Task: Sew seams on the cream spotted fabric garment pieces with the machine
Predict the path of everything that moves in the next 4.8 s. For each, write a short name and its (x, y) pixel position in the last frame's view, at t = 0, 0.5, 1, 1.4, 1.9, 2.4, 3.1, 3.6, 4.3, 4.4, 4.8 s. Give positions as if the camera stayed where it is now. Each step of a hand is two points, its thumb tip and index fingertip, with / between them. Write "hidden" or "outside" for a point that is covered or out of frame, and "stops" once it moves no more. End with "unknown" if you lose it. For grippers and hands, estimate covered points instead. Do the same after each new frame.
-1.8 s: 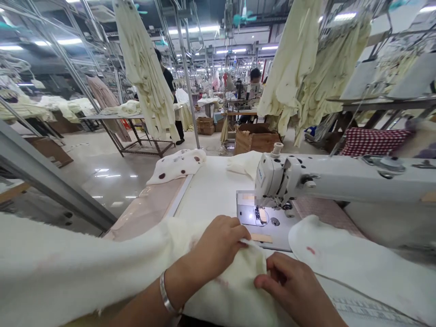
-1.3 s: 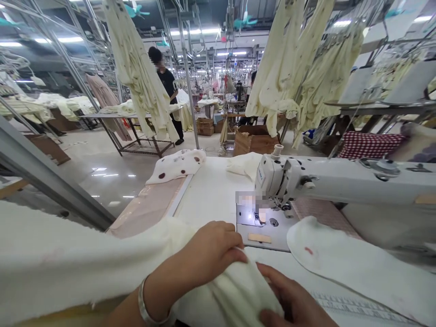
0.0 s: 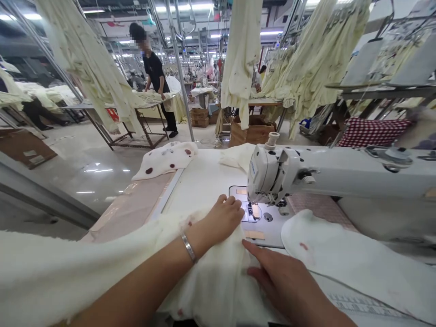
cream spotted fabric garment: (194, 263) (181, 250) (194, 226) (198, 230) (202, 230) (198, 226) (202, 213) (199, 201) (194, 213) stops
left hand: (236, 216)/(236, 219) (247, 265)/(248, 244) (251, 232)/(252, 218) (252, 243)/(247, 245) (253, 243)/(250, 246) (250, 239)/(251, 229) (240, 207)/(244, 208) (242, 197)/(247, 189) (242, 230)/(241, 234) (246, 237)/(243, 239) (243, 244)/(244, 240)
right hand: (258, 270)/(246, 249) (259, 228)/(254, 230) (276, 214)/(269, 216) (268, 263)/(259, 257) (266, 282)/(255, 271) (258, 266)/(252, 257) (252, 237)/(258, 230) (270, 214)/(268, 218) (254, 252)/(251, 243) (259, 240)/(258, 241) (260, 236)/(258, 242)

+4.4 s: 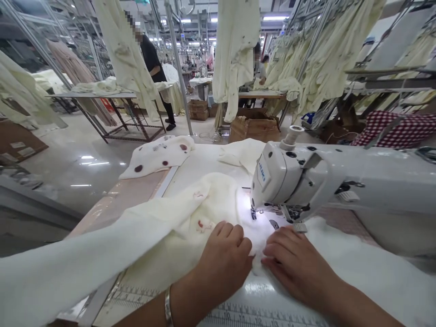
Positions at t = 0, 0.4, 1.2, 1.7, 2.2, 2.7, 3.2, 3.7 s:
cream spotted fabric garment: (187, 223) (188, 223) (188, 210) (188, 209) (188, 209) (186, 196) (188, 219) (185, 218)
left hand: (248, 252)/(245, 256) (245, 260)/(246, 255) (249, 232)/(250, 205) (250, 230)/(248, 227) (253, 231)/(248, 234) (241, 214)/(240, 218) (248, 243)/(250, 238) (247, 221)/(247, 214)
right hand: (265, 257)/(263, 258) (265, 253)/(263, 259) (258, 242)/(254, 235) (259, 248)/(253, 239) (272, 229)/(271, 228) (272, 223)/(268, 215) (266, 259)/(254, 252) (264, 245)/(255, 243)

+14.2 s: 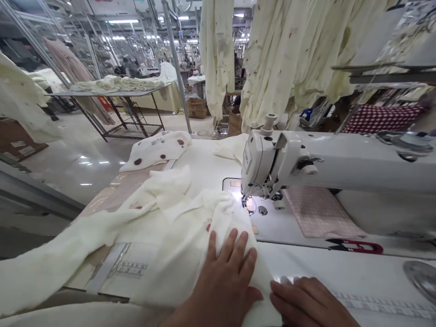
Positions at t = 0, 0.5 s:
cream spotted fabric garment: (174, 236) (167, 220)
left hand: (259, 284)/(255, 249) (244, 241)/(244, 218)
right hand: (292, 307)/(274, 298) (265, 254)/(254, 252)

